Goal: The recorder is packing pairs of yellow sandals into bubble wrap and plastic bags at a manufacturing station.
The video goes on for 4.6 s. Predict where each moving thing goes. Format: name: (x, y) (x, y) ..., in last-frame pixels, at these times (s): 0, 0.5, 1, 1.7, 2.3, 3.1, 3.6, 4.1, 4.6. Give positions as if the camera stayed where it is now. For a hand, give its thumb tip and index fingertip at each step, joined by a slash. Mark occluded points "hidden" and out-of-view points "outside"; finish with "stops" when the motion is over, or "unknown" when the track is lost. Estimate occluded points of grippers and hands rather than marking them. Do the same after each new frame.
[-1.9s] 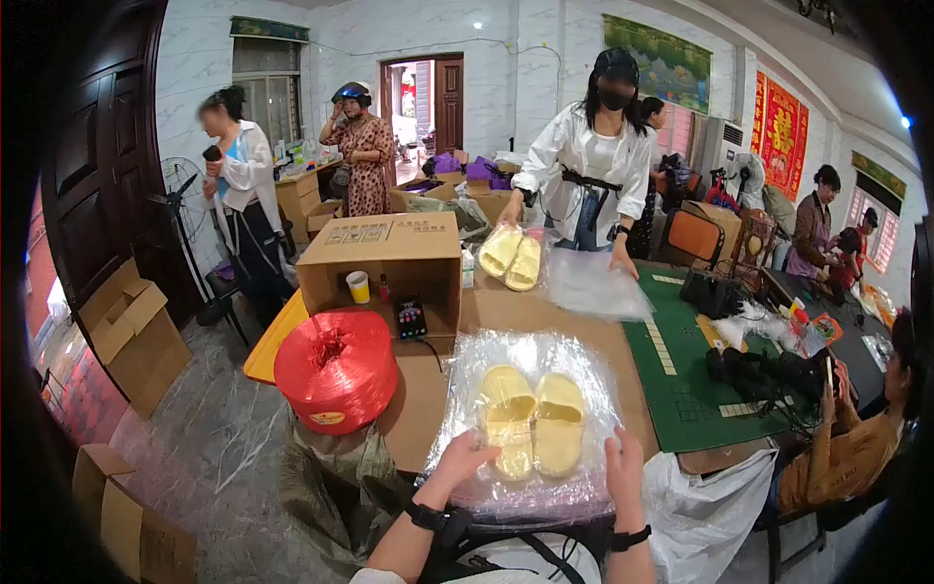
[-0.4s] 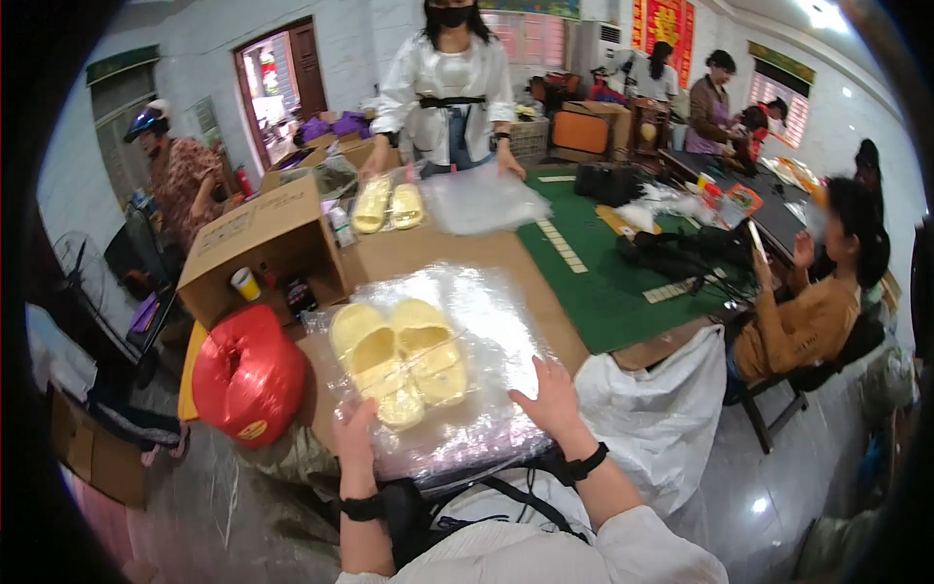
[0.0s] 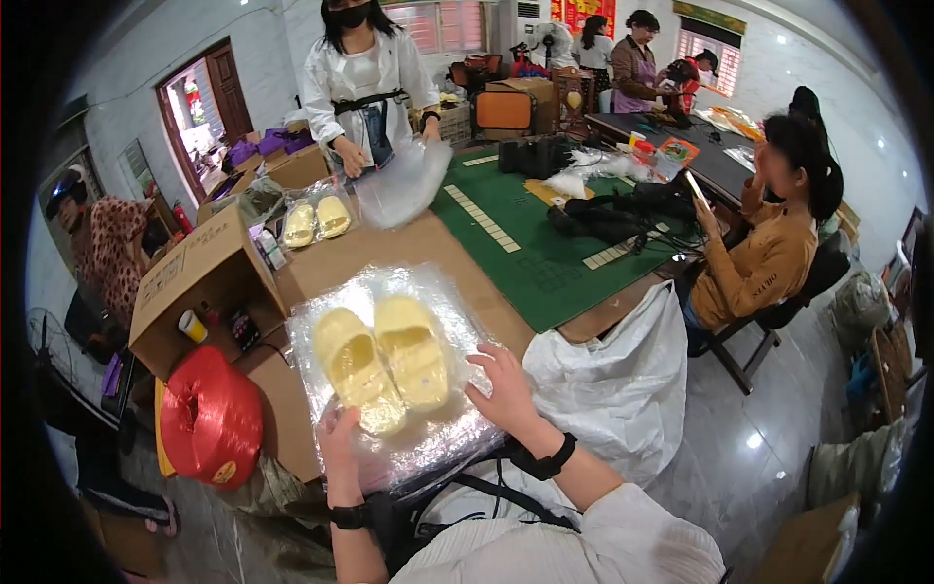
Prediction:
pair of yellow sandals in clear plastic bag: (382, 364) (392, 368) (393, 364) (374, 354) (376, 351) (392, 358) (398, 353) stops
left hand: (351, 410)/(344, 392) (365, 415)/(358, 398) (372, 414)/(360, 392) (358, 422)/(344, 396) (358, 418)/(344, 395) (381, 413)/(376, 395) (377, 399)/(374, 387) stops
right hand: (467, 383)/(474, 357) (427, 384)/(437, 347) (433, 391)/(438, 360) (430, 371)/(453, 333) (435, 363)/(431, 360) (459, 362)/(455, 357) stops

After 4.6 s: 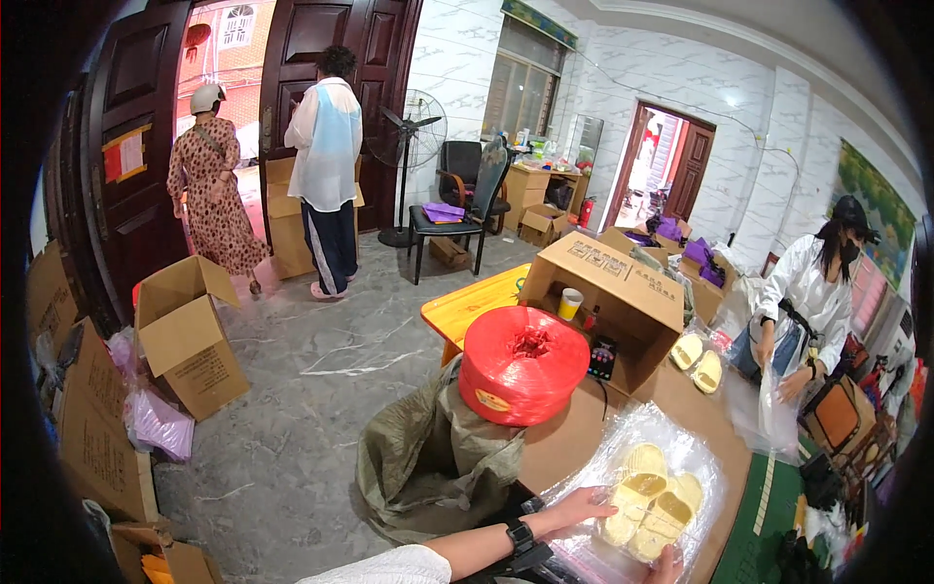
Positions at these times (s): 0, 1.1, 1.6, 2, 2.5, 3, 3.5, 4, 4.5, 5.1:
left hand: (614, 511)/(619, 495) (613, 512)/(615, 503) (602, 510)/(609, 497) (598, 508)/(606, 494) (601, 511)/(607, 496) (609, 511)/(614, 496) (607, 512)/(612, 493) (598, 506)/(607, 494) (597, 502)/(603, 494) (595, 501)/(600, 489)

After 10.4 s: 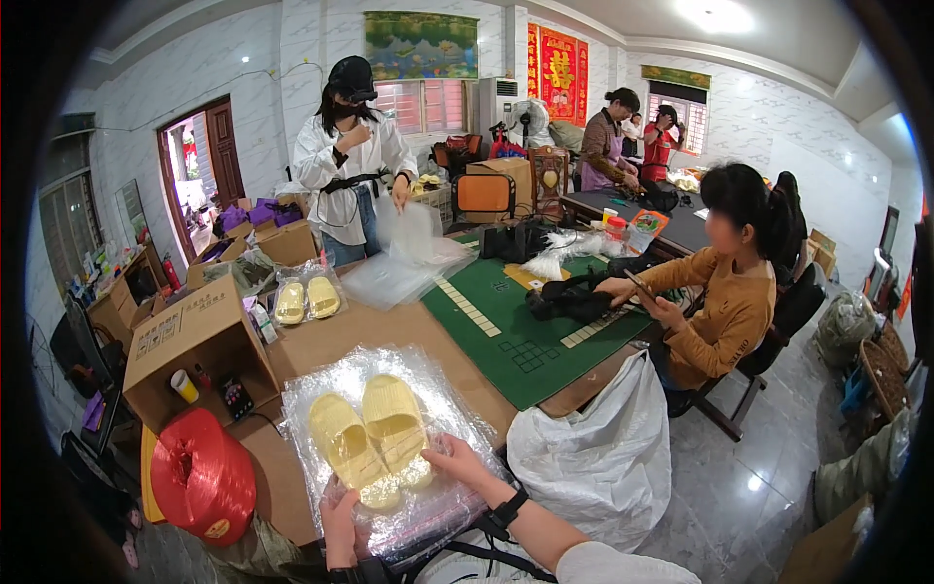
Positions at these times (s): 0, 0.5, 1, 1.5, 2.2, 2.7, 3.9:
left hand: (355, 493)/(341, 471) (356, 493)/(342, 472) (355, 491)/(341, 473) (354, 491)/(341, 473) (353, 490)/(343, 472) (359, 492)/(345, 469) (371, 476)/(361, 462)
right hand: (423, 451)/(426, 443) (424, 452)/(426, 443) (425, 450)/(427, 444) (424, 451)/(428, 444) (424, 451)/(426, 443) (427, 451)/(430, 442) (447, 436)/(445, 427)

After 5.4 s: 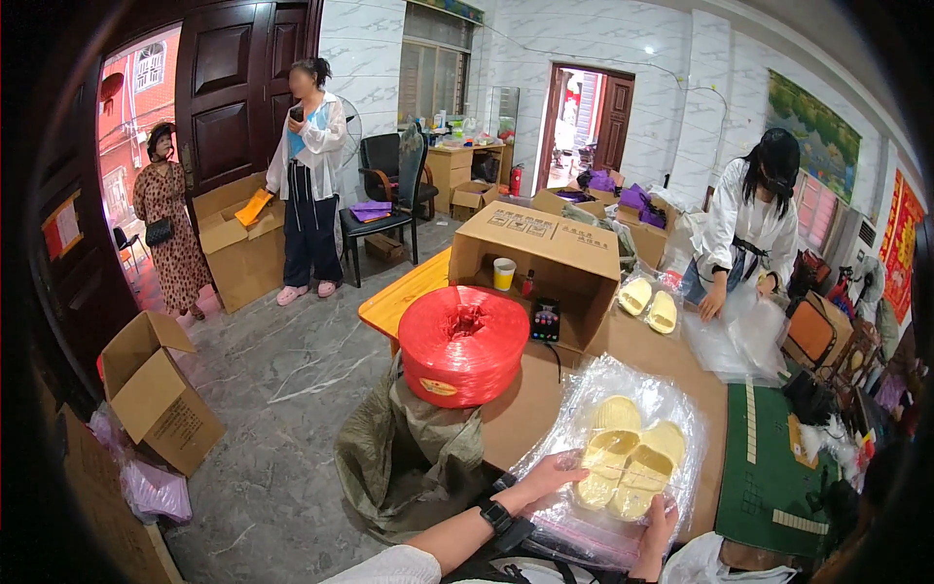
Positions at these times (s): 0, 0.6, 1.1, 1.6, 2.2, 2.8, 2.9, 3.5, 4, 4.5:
left hand: (587, 472)/(587, 456) (585, 472)/(587, 455) (576, 474)/(579, 467) stops

